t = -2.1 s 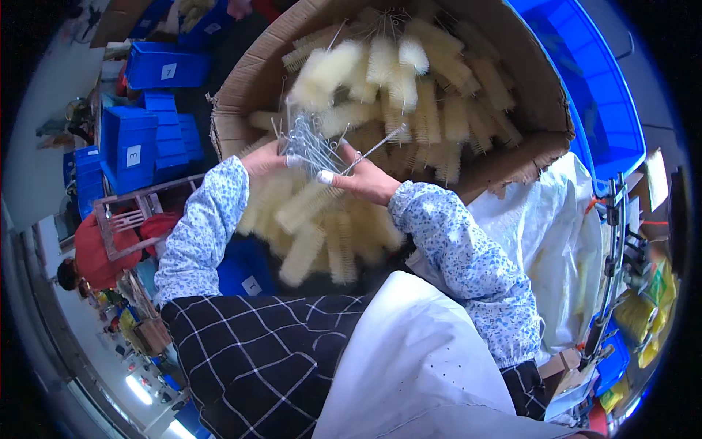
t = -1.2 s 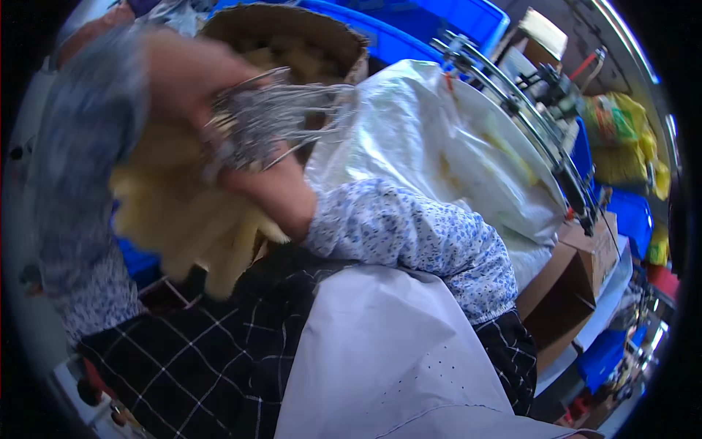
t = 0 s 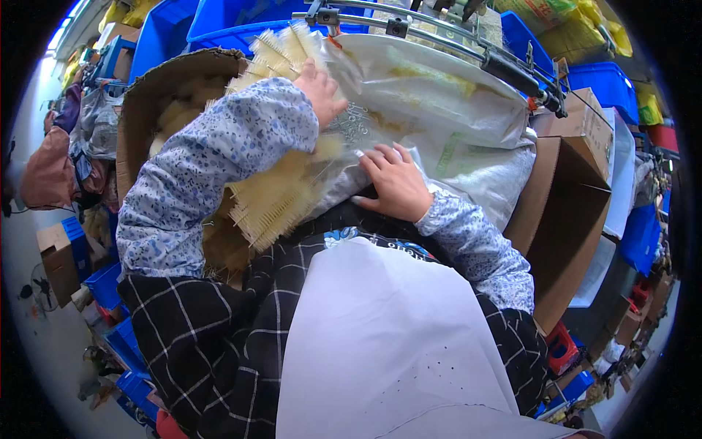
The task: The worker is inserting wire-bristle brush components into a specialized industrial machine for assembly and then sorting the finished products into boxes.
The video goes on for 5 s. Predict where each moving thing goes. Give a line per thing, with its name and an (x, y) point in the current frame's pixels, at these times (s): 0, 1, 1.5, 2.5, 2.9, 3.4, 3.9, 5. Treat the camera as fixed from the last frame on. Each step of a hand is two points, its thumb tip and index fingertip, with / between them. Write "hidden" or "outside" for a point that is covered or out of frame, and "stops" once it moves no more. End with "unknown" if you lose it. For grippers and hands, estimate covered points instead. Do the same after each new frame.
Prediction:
large bundle of cream wire-handled brushes: (291, 165) (281, 144) (292, 132) (301, 142) (305, 145) (305, 149) (308, 149) (276, 137)
small bundle of cream wire-handled brushes: (146, 186) (146, 186) (146, 186) (198, 172) (187, 173) (191, 174) (186, 181) (117, 205)
left hand: (307, 150)/(337, 98) (315, 155)/(339, 123) (167, 121)/(162, 137) (178, 129)/(170, 137) (179, 134)/(173, 138) (180, 136)/(179, 139) (175, 158)/(177, 167) (84, 188)/(66, 188)
right hand: (365, 183)/(362, 157) (341, 150)/(323, 123) (360, 163)/(343, 142) (349, 162)/(347, 146) (347, 162)/(346, 147) (351, 159)/(350, 143) (349, 165)/(348, 149) (336, 138)/(329, 120)

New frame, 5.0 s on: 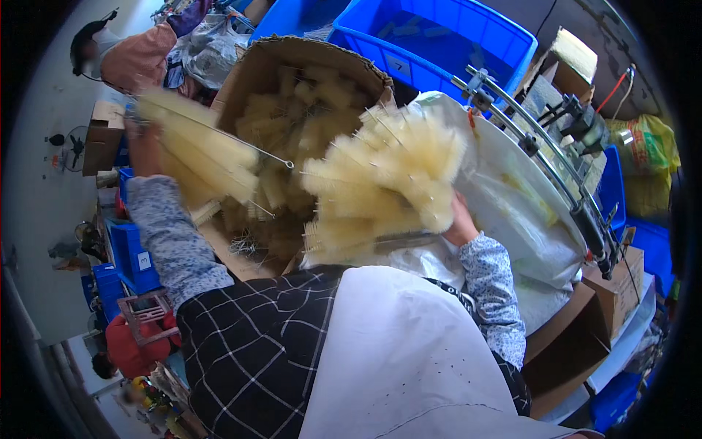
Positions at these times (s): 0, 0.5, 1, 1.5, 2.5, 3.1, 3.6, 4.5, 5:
large bundle of cream wire-handled brushes: (382, 181) (322, 240) (412, 210) stops
small bundle of cream wire-handled brushes: (200, 154) (450, 216) (421, 189) (417, 178) (498, 126) stops
cream bottle brush: hidden hidden (460, 211) (495, 260) (589, 175) stops
cream bottle brush: hidden hidden hidden hidden hidden (465, 162) (488, 171) (508, 205) (507, 206)
left hand: (170, 117)/(150, 104) (482, 131)/(509, 97) (443, 188)/(452, 173) (441, 181)/(462, 156) (435, 172)/(454, 152) (436, 168)/(453, 162) (437, 183)/(467, 177) (463, 193)/(497, 189) (463, 193)/(496, 191)
right hand: (427, 206)/(429, 184) (408, 208)/(404, 189) (469, 218)/(445, 208) (512, 252)/(502, 243) (598, 194)/(596, 178) (594, 190)/(589, 173) stops

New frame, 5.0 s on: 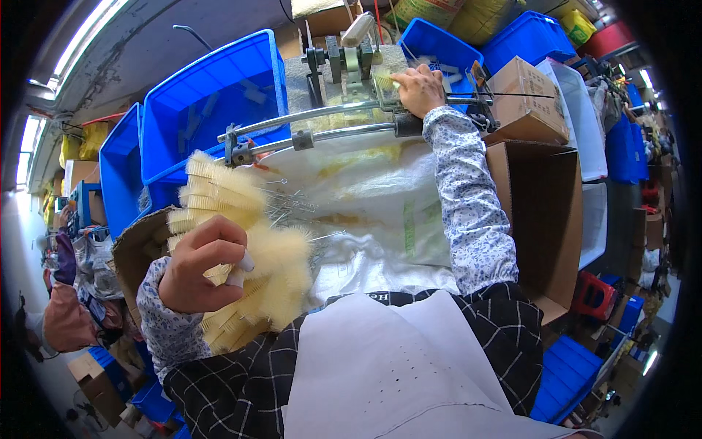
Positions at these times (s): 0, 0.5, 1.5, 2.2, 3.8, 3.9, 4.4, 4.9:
cream bottle brush: (385, 81) (386, 75) (388, 71) (335, 77) (361, 224) stops
cream bottle brush: (276, 250) (279, 252) (285, 249) (287, 250) (377, 92) (395, 76) (385, 78) (386, 79)
cream bottle brush: hidden hidden hidden hidden hidden (252, 243) (242, 242) (235, 267)
sliding machine carriage with black grip: (418, 125) (418, 125) (411, 124) (350, 132) (416, 125) stops
left hand: (238, 283)/(245, 265) (241, 290)/(248, 273) (244, 288)/(251, 268) (244, 287)/(254, 271) (253, 256)/(256, 213) (241, 269)/(247, 231) (219, 274)/(221, 256) (210, 306)/(199, 274)
right hand: (402, 87)/(392, 80) (409, 83)/(394, 75) (424, 87)/(428, 71) (370, 90)/(372, 72) (390, 117)/(379, 111) (412, 84)/(398, 75) (402, 84)/(390, 72) (399, 83)/(389, 73)

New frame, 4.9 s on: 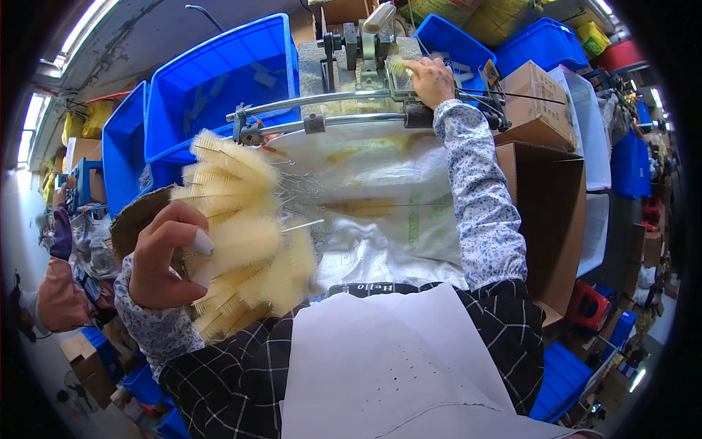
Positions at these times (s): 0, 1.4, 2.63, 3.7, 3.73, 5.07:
cream bottle brush: (400, 69) (373, 61) (437, 75) (371, 210) stops
cream bottle brush: (239, 241) (252, 241) (304, 231) (395, 68) (394, 68) (350, 63)
cream bottle brush: hidden hidden hidden (308, 236) (307, 235) (290, 236)
sliding machine carriage with black grip: (428, 116) (389, 115) (423, 117) (423, 117) (423, 117) (363, 117)
left hand: (209, 283)/(200, 246) (227, 277)/(230, 241) (259, 241)/(276, 208) (316, 286)/(326, 275) (317, 285)/(325, 274) (253, 254)/(250, 217)
right hand: (414, 73)/(405, 63) (408, 78)/(412, 63) (482, 87)/(476, 78) (415, 74)/(405, 63) (416, 74)/(405, 63) (384, 76)/(389, 63)

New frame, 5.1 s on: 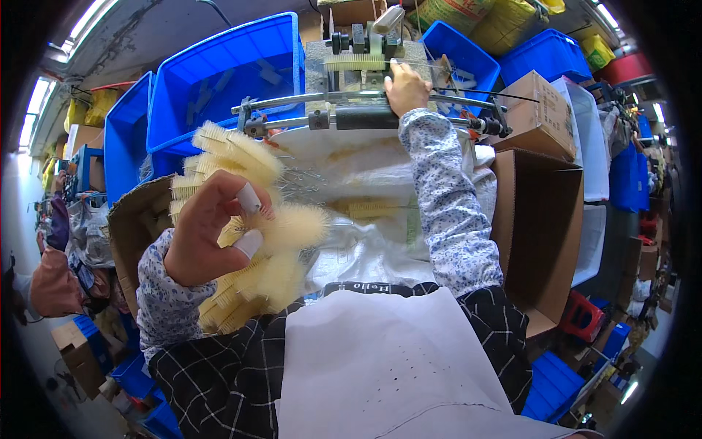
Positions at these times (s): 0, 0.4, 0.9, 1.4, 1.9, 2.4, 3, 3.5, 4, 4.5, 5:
cream bottle brush: (355, 64) (415, 66) (443, 108) (395, 214) stops
cream bottle brush: (290, 227) (269, 224) (304, 203) (400, 80) (408, 71) (407, 73) (419, 65) (364, 65) (396, 65) (429, 68) (385, 203)
cream bottle brush: hidden hidden hidden hidden (255, 210) (236, 233) (271, 226) (274, 223) (268, 222) (281, 190) (332, 148)
sliding machine carriage with black grip: (365, 117) (430, 119) (432, 121) (432, 121) (432, 121) (432, 121) (435, 119) (372, 117) (410, 118) (431, 119) (431, 119)
left hand: (252, 244)/(251, 206) (238, 247)/(223, 192) (257, 210)/(268, 169) (265, 232)/(274, 197) (236, 244)/(244, 224) (197, 262)/(199, 227) (228, 257)/(242, 219) (232, 260)/(246, 218) (229, 256)/(237, 217) (232, 196)/(253, 165) (287, 206)/(294, 160)
right hand: (388, 79)/(394, 66) (445, 84)/(449, 71) (481, 112)/(476, 100) (423, 93)/(412, 86) (430, 81)/(422, 68) (430, 82)/(422, 70) (449, 87)/(459, 70) (396, 80)/(401, 64) (429, 83)/(434, 69) (477, 81)/(474, 76) (369, 142)/(357, 138)

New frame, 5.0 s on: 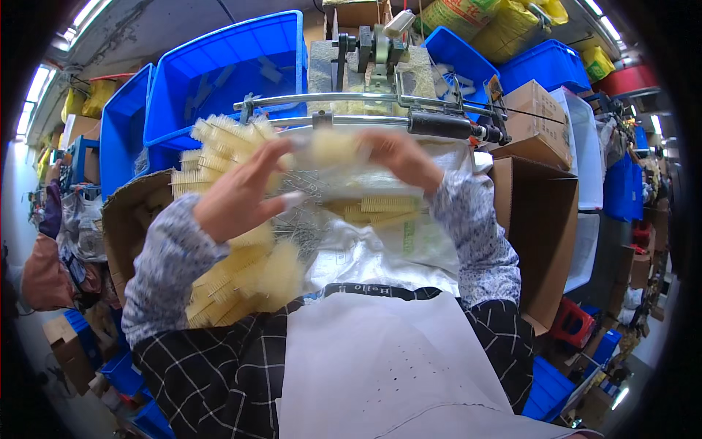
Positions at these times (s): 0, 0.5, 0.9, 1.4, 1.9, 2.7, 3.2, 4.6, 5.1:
cream bottle brush: (336, 148) (411, 74) (410, 74) (420, 70) (368, 65) (422, 71) (399, 211) stops
cream bottle brush: hidden (242, 211) (232, 212) (257, 193) (269, 185) (280, 179) (358, 178) (407, 71) (421, 72)
sliding machine carriage with black grip: (439, 124) (439, 124) (439, 124) (434, 123) (376, 119) (437, 124) stops
left hand: (290, 205)/(299, 158) (225, 231)/(233, 199) (210, 228)/(221, 197) (247, 198)/(249, 162) (255, 195)/(256, 154) (263, 171)/(267, 148) (335, 183)/(339, 161) (210, 193)/(218, 155) (214, 191)/(226, 150)
right hand: (373, 143)/(360, 139) (430, 89)/(423, 76) (434, 87)/(425, 74) (451, 91)/(458, 75) (397, 82)/(404, 67) (465, 79)/(466, 73) (380, 183)/(360, 163) (423, 78)/(412, 69) (454, 93)/(461, 78)

